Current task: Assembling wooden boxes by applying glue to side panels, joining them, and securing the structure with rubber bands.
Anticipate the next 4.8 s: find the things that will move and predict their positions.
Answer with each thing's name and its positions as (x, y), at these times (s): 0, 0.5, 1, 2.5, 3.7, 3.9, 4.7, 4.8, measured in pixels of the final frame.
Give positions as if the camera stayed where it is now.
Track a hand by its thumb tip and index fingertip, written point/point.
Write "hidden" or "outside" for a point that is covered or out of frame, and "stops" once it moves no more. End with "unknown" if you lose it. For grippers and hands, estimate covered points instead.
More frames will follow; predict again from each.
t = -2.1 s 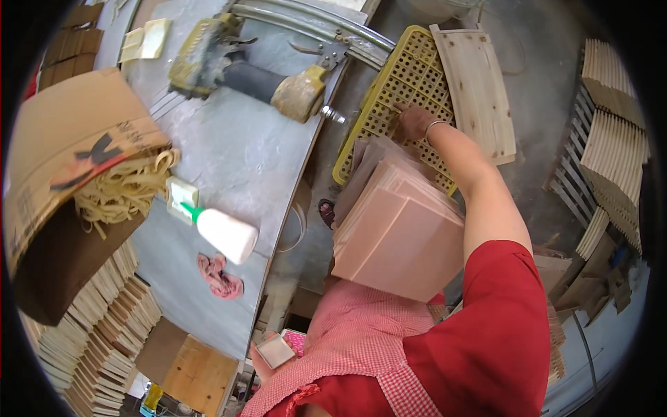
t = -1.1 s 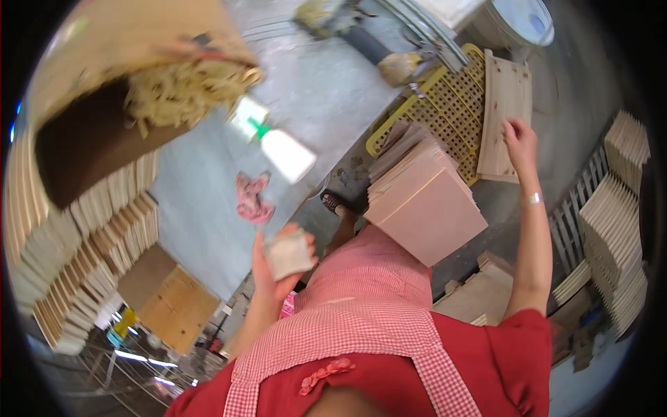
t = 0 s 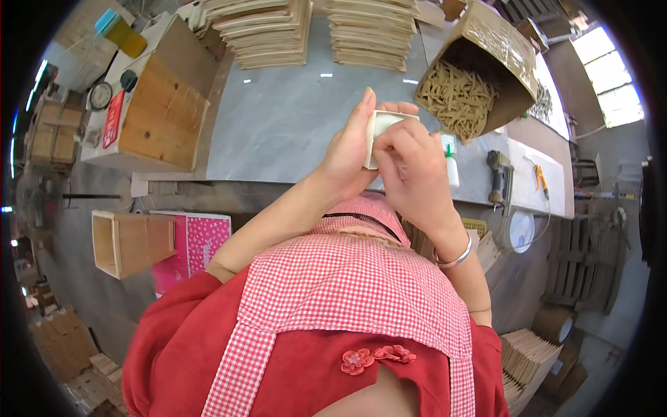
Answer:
small square white plastic tray: (388, 138) (378, 117) (380, 123) (379, 130) (418, 168) (419, 177) (394, 154) (391, 150)
left hand: (362, 90)/(412, 111) (375, 89)/(368, 82) (395, 102)/(366, 95) (354, 104)/(383, 87) (395, 111)/(445, 130) (404, 125)/(445, 134) (387, 115)/(413, 122) (362, 102)/(413, 117)
right hand: (381, 153)/(380, 149) (400, 141)/(403, 134) (402, 143)/(403, 142) (382, 158)/(382, 158) (483, 164)/(481, 151) (445, 163)/(450, 156) (411, 206)/(417, 200) (438, 200)/(443, 201)

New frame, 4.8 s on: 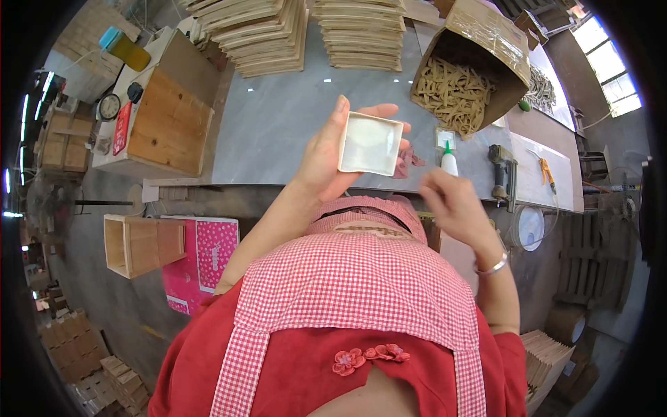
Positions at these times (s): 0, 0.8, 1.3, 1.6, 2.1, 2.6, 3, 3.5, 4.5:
small square white plastic tray: (370, 144) (379, 138) (387, 144) (373, 144) (378, 144) (378, 143) (383, 144) (367, 139) (379, 158)
left hand: (337, 99)/(393, 111) (335, 79)/(413, 95) (346, 90)/(416, 97) (328, 97)/(394, 95) (334, 99)/(392, 96) (334, 99)/(389, 94) (348, 102)/(394, 95) (318, 93)/(391, 101) (342, 113)/(404, 130)
right hand: (427, 193)/(432, 194) (451, 286)/(456, 286) (376, 179)/(379, 162) (372, 176)/(374, 167) (370, 173)/(372, 159) (374, 178)/(377, 168) (379, 169)/(382, 167) (430, 202)/(431, 194) (366, 198)/(362, 184)

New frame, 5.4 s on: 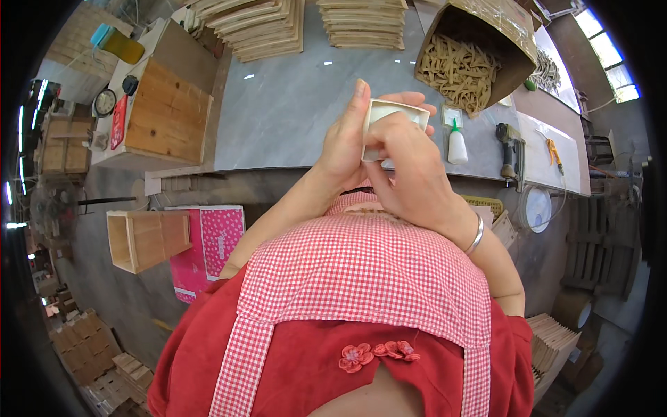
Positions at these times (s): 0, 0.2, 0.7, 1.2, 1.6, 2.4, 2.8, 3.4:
small square white plastic tray: (393, 127) (387, 124) (391, 125) (387, 126) (386, 126) (374, 117) (380, 117) (362, 124)
left hand: (353, 79)/(420, 99) (344, 75)/(411, 89) (351, 79)/(415, 96) (346, 79)/(412, 93) (348, 81)/(410, 96) (325, 74)/(399, 79) (329, 72)/(397, 79) (337, 99)/(376, 109)
right hand: (373, 163)/(373, 143) (379, 149)/(388, 116) (381, 155)/(377, 126) (384, 158)/(385, 132) (385, 133)/(379, 120) (472, 161)/(469, 152) (379, 154)/(386, 145) (363, 150)/(366, 147)

